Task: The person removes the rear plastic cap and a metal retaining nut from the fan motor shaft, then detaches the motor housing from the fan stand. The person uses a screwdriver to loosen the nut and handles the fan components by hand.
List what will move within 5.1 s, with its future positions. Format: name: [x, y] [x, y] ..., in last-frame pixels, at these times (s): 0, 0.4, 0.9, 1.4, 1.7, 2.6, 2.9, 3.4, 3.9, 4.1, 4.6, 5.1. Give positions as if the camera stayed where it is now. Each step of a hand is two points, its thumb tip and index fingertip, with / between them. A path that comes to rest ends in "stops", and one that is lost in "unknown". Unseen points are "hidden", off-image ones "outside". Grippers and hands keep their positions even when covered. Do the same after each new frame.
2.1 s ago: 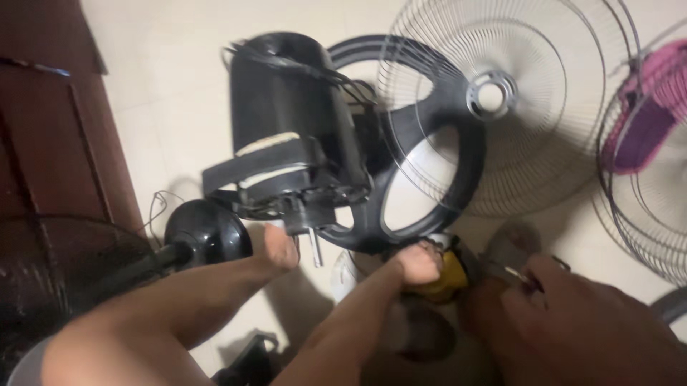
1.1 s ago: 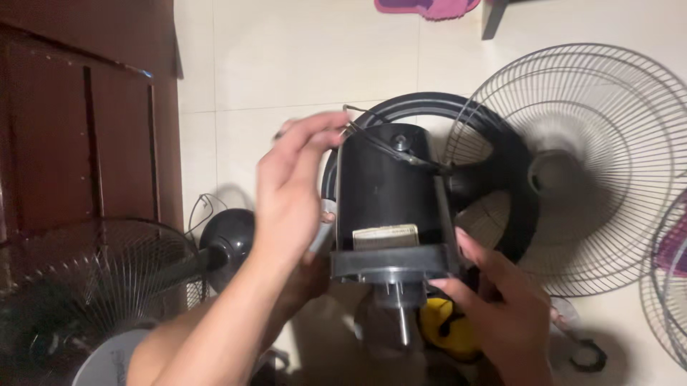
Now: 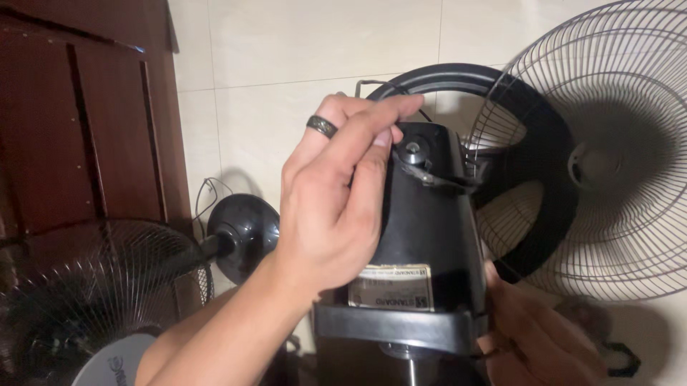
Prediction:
black stand fan with bare motor shaft: [408, 236] [392, 202] [384, 162] [383, 126] [396, 130] [423, 102] [421, 71] [419, 51] [423, 54] [421, 53] [402, 52] [410, 62]
left hand: [379, 135]/[408, 110] [357, 108]/[393, 62] [188, 210]/[183, 162] [420, 314]/[419, 306] outside [449, 233]/[433, 228] [447, 212]/[430, 203] [427, 163]/[409, 155] [410, 166]/[403, 162] [400, 196]/[397, 192] [326, 290]/[352, 263] [425, 234]/[374, 200]
right hand: [503, 314]/[490, 272] [464, 296]/[481, 265] [505, 278]/[490, 253] [520, 219]/[498, 211] [439, 205]/[462, 179] [419, 198]/[435, 167] [410, 190]/[429, 155] [411, 192]/[437, 149] [413, 193]/[433, 158] [414, 193]/[434, 156] [414, 195]/[432, 161] [415, 191]/[427, 161]

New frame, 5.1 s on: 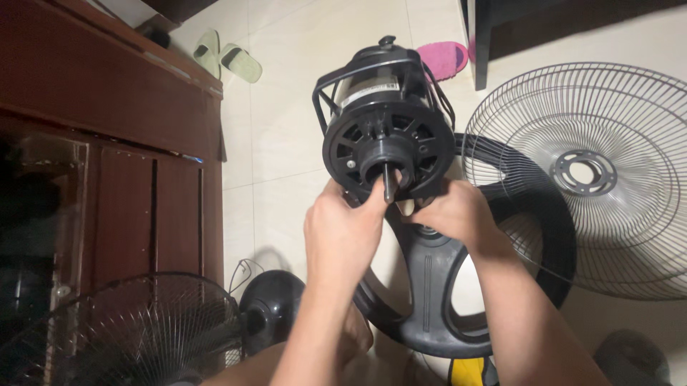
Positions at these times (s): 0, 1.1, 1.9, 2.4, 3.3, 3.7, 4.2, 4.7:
black stand fan with bare motor shaft: [384, 127] [392, 112] [395, 119] [412, 138] [436, 168] [420, 184] stops
screwdriver: hidden hidden hidden hidden hidden [569, 266] [583, 331] [635, 325]
left hand: [388, 174]/[362, 183] [391, 153]/[366, 171] [401, 165]/[375, 181] [437, 213]/[407, 216] [423, 304]/[448, 306] [498, 300]/[518, 287] [505, 249]/[544, 240] [545, 270]/[564, 266]
right hand: [408, 218]/[411, 191] [411, 220]/[412, 196] [412, 220]/[413, 195] [444, 215]/[441, 195] [499, 218]/[504, 202] [583, 300]/[557, 277] [595, 357]/[595, 331] [660, 364]/[656, 338]

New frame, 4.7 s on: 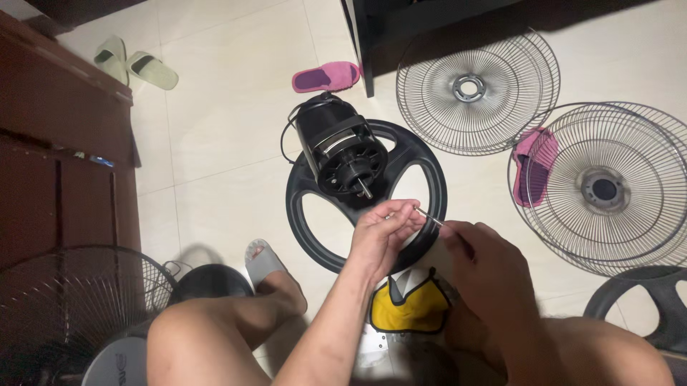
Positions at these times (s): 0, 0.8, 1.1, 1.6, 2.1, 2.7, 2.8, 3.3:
screwdriver: [442, 225] [421, 204] [410, 194] [407, 192] [404, 191] [404, 190] [410, 193] [413, 199]
left hand: [406, 206]/[416, 205] [402, 194]/[414, 180] [387, 187]/[403, 174] [384, 182]/[396, 178] [383, 180]/[393, 175] [390, 235]/[401, 239] [344, 248]/[347, 253] [343, 132]/[315, 109]
right hand: [446, 234]/[447, 227] [420, 204]/[421, 207] [410, 194]/[412, 198] [408, 193]/[411, 197] [403, 191]/[408, 193] [405, 193]/[411, 197] [408, 195]/[413, 201] [410, 200]/[419, 202]

